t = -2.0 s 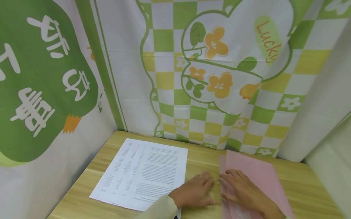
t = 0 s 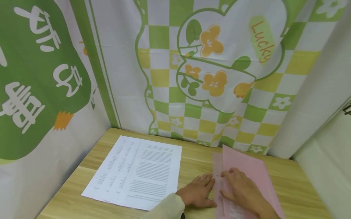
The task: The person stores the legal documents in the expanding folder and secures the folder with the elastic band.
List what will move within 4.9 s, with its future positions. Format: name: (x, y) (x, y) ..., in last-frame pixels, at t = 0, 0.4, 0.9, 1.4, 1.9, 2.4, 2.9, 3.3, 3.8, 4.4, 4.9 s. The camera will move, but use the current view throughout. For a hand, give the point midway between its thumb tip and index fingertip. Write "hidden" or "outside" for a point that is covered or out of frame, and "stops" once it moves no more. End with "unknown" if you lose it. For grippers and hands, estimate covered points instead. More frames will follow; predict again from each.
left hand: (218, 190) (217, 190) (217, 190) (217, 189) (209, 180) (183, 171) (156, 165) (142, 163) (139, 164) (137, 164) (135, 165)
right hand: (222, 182) (230, 178) (246, 183) (254, 180) stops

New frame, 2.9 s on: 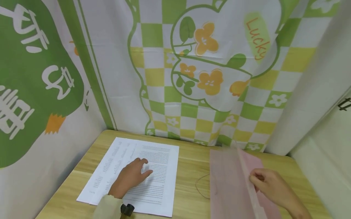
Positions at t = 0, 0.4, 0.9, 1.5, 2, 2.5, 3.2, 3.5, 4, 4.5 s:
white printed document: (148, 175) (148, 175) (148, 175) (148, 175) (147, 174) (146, 174) (147, 174) (150, 175) (158, 175) (170, 174)
left hand: (153, 167) (138, 165) (135, 166) (133, 166) (132, 167) (132, 165) (133, 162) (135, 160) (145, 162) (157, 160)

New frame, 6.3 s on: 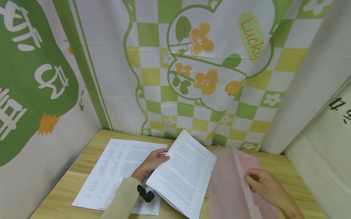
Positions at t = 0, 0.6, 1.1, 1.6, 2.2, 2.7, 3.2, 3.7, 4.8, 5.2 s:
white printed document: (183, 173) (183, 173) (181, 174) (183, 175) (191, 177) (200, 177) (208, 179) (213, 181) (226, 184) (227, 185)
left hand: (173, 153) (172, 155) (170, 154) (172, 156) (178, 158) (182, 159) (186, 162) (187, 166) (203, 174) (207, 177)

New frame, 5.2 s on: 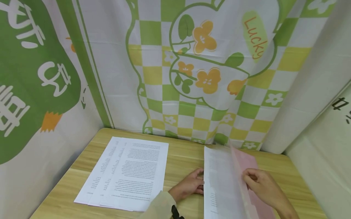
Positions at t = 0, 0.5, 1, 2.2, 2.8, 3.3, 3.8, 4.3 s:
left hand: (208, 175) (212, 177) (215, 179) (215, 188) (207, 186) (175, 173) (132, 169) (125, 171)

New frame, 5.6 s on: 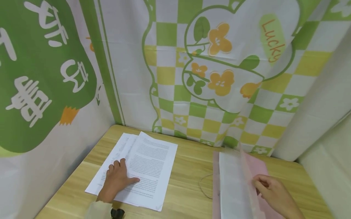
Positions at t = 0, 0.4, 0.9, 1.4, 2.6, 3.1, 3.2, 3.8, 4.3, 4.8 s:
white printed document: (146, 170) (147, 171) (146, 171) (148, 168) (175, 165) (188, 171) (189, 171) (192, 172) (195, 174) (199, 175)
left hand: (134, 170) (131, 166) (127, 165) (129, 165) (155, 163) (169, 164) (171, 164) (173, 164) (176, 165) (181, 164)

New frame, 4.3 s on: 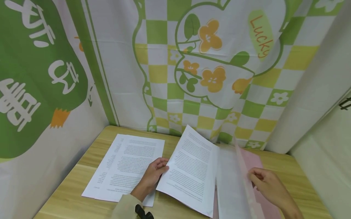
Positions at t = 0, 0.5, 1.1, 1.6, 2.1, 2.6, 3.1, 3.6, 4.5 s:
white printed document: (190, 171) (194, 172) (202, 174) (210, 177) (216, 182) (221, 181) (227, 181) (232, 183) (235, 184)
left hand: (172, 163) (176, 162) (182, 165) (188, 170) (191, 177) (197, 178) (205, 179) (214, 181) (221, 185)

